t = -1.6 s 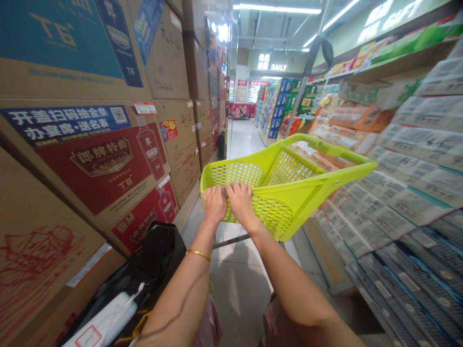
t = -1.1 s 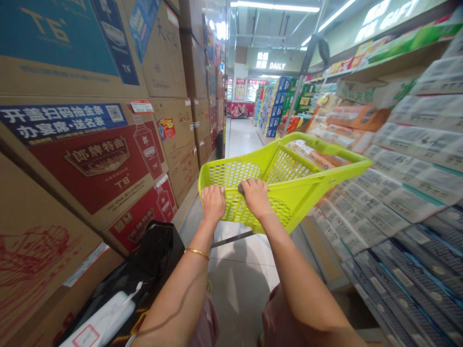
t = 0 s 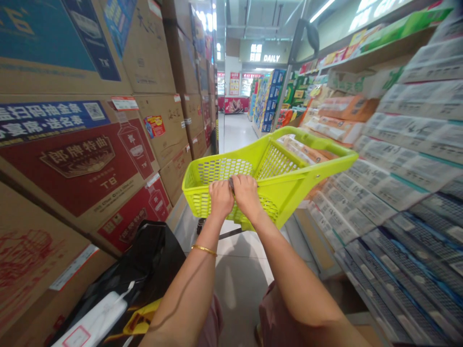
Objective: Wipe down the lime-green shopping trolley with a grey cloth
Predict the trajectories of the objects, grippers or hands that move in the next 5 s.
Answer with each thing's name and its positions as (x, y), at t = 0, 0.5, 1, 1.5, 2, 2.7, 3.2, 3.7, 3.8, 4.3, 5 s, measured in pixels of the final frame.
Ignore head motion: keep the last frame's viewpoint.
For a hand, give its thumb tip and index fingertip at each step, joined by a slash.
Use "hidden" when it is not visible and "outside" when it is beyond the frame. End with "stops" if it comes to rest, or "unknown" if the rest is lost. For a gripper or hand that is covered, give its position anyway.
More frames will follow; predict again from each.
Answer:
lime-green shopping trolley: (264, 175) (260, 178) (262, 178) (262, 177) (259, 178) (262, 178) (260, 177) (254, 177) stops
grey cloth: (232, 183) (255, 181) (235, 185) (237, 185) (257, 180) (238, 184) (238, 184) (258, 179) (259, 179) (248, 177) (258, 174)
left hand: (229, 185)/(231, 190) (231, 186)/(232, 191) (230, 186)/(231, 190) (232, 186)/(233, 190) (231, 184)/(232, 189) (231, 185)/(232, 189) (231, 185)/(232, 188) (228, 184)/(230, 187) (227, 183)/(230, 187) (234, 180)/(238, 179) (241, 178)/(243, 175)
right hand: (234, 185)/(232, 180) (257, 182)/(253, 177) (238, 186)/(234, 182) (240, 186)/(236, 182) (261, 181)/(254, 175) (241, 185)/(237, 181) (241, 186)/(237, 181) (261, 181)/(255, 175) (262, 180)/(257, 175) (250, 178)/(247, 176) (265, 175)/(259, 170)

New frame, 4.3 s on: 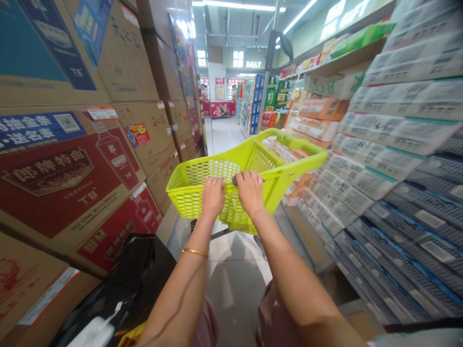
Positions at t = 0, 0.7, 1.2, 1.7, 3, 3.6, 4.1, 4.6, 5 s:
lime-green shopping trolley: (242, 177) (240, 179) (240, 179) (241, 178) (237, 179) (234, 178) (234, 178) (232, 179) (230, 180)
grey cloth: (236, 180) (245, 177) (236, 179) (235, 181) (248, 173) (244, 172) (267, 168) (258, 171) (265, 168)
left hand: (223, 184)/(227, 183) (229, 181)/(231, 179) (228, 183)/(230, 186) (230, 183)/(232, 186) (223, 179)/(225, 184) (242, 176)/(247, 179) (249, 173)/(248, 177) (242, 174)/(242, 179) (242, 171)/(241, 175)
right hand: (238, 181)/(235, 179) (252, 177)/(246, 172) (242, 181)/(238, 180) (240, 183)/(237, 181) (254, 175)/(250, 174) (246, 176)/(243, 174) (272, 171)/(265, 165) (265, 176)/(256, 169) (273, 176)/(264, 160)

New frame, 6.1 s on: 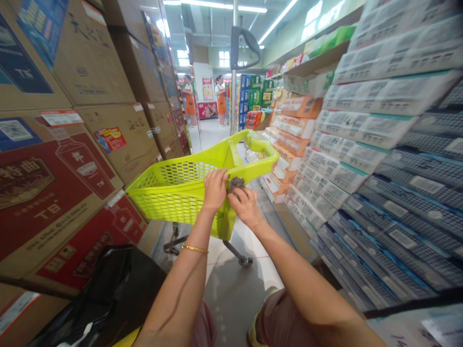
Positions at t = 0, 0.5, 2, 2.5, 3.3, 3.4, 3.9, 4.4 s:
grey cloth: (237, 184) (236, 188) (236, 198) (241, 177) (239, 181) (236, 188) (236, 189) (234, 211)
left hand: (226, 175)/(228, 171) (226, 175)/(228, 172) (222, 199)/(221, 193) (226, 207)/(225, 210) stops
right hand: (232, 199)/(228, 196) (230, 201)/(229, 198) (232, 211)/(229, 208) (235, 191)/(233, 187) (236, 193)/(233, 189) (235, 202)/(232, 198) (236, 201)/(232, 196) (235, 221)/(233, 219)

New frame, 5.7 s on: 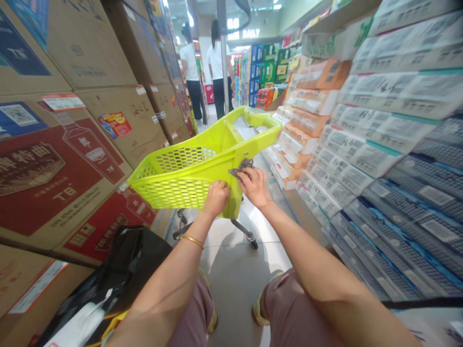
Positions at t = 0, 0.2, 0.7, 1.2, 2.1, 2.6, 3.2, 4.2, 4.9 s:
lime-green shopping trolley: (208, 166) (207, 165) (202, 164) (199, 165) (200, 166) (202, 167) (208, 167) (197, 169) (200, 172)
grey cloth: (242, 167) (238, 183) (241, 159) (241, 150) (235, 145) (253, 138) (276, 135) (259, 137) (272, 136)
left hand: (230, 191)/(229, 195) (229, 186)/(229, 190) (229, 172)/(229, 174) (228, 164)/(230, 167) (221, 154)/(225, 155) (226, 157)/(228, 157) (230, 156)/(231, 159) (241, 145)/(249, 150) (248, 149)/(252, 154)
right hand: (239, 180)/(236, 174) (237, 195)/(232, 192) (235, 173)/(233, 167) (236, 165)/(233, 159) (228, 162)/(223, 155) (240, 153)/(239, 145) (261, 149)/(260, 142) (249, 153)/(246, 146) (260, 150)/(259, 143)

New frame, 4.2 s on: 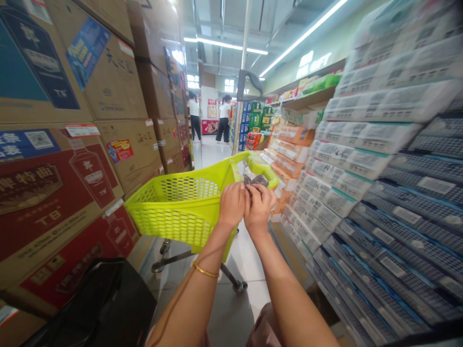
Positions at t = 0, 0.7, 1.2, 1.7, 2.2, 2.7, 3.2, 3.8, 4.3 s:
lime-green shopping trolley: (203, 202) (204, 204) (204, 206) (200, 208) (199, 207) (202, 207) (199, 206) (193, 207) (194, 206)
grey cloth: (257, 181) (267, 181) (275, 184) (268, 187) (253, 191) (252, 198) (267, 186) (251, 192) (243, 195)
left hand: (243, 186)/(247, 189) (247, 189)/(249, 193) (244, 190)/(247, 194) (238, 192)/(242, 197) (228, 193)/(232, 199) (246, 188)/(249, 203) (240, 191)/(241, 207) (236, 191)/(237, 207) (234, 191)/(235, 207)
right hand: (248, 193)/(246, 186) (258, 191)/(256, 185) (262, 194)/(261, 186) (257, 198)/(255, 191) (248, 201)/(246, 198) (247, 200)/(243, 197) (269, 185)/(263, 189) (253, 192)/(248, 193) (240, 200)/(236, 197)

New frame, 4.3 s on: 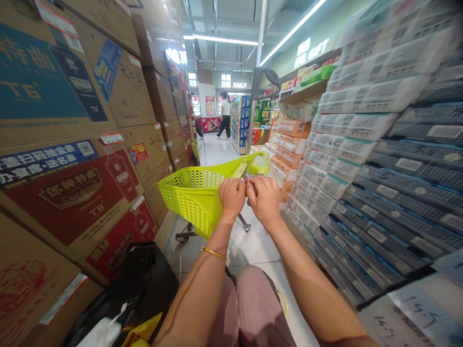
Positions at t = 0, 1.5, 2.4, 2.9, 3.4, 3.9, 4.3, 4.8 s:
lime-green shopping trolley: (211, 193) (216, 198) (223, 201) (223, 198) (224, 197) (227, 197) (232, 198) (238, 197)
grey cloth: (250, 181) (221, 185) (209, 176) (236, 175) (234, 175) (217, 180) (216, 179) (241, 174)
left hand: (242, 179)/(243, 192) (209, 184)/(205, 193) (203, 178)/(207, 187) (206, 182)/(205, 195) (205, 182)/(204, 195) (206, 182)/(203, 195) (209, 182)/(207, 194) (205, 181)/(202, 193)
right hand: (247, 185)/(244, 183) (221, 190)/(220, 192) (211, 181)/(209, 179) (235, 178)/(232, 180) (233, 179)/(231, 180) (218, 185)/(216, 186) (214, 186)/(212, 187) (241, 179)/(238, 180)

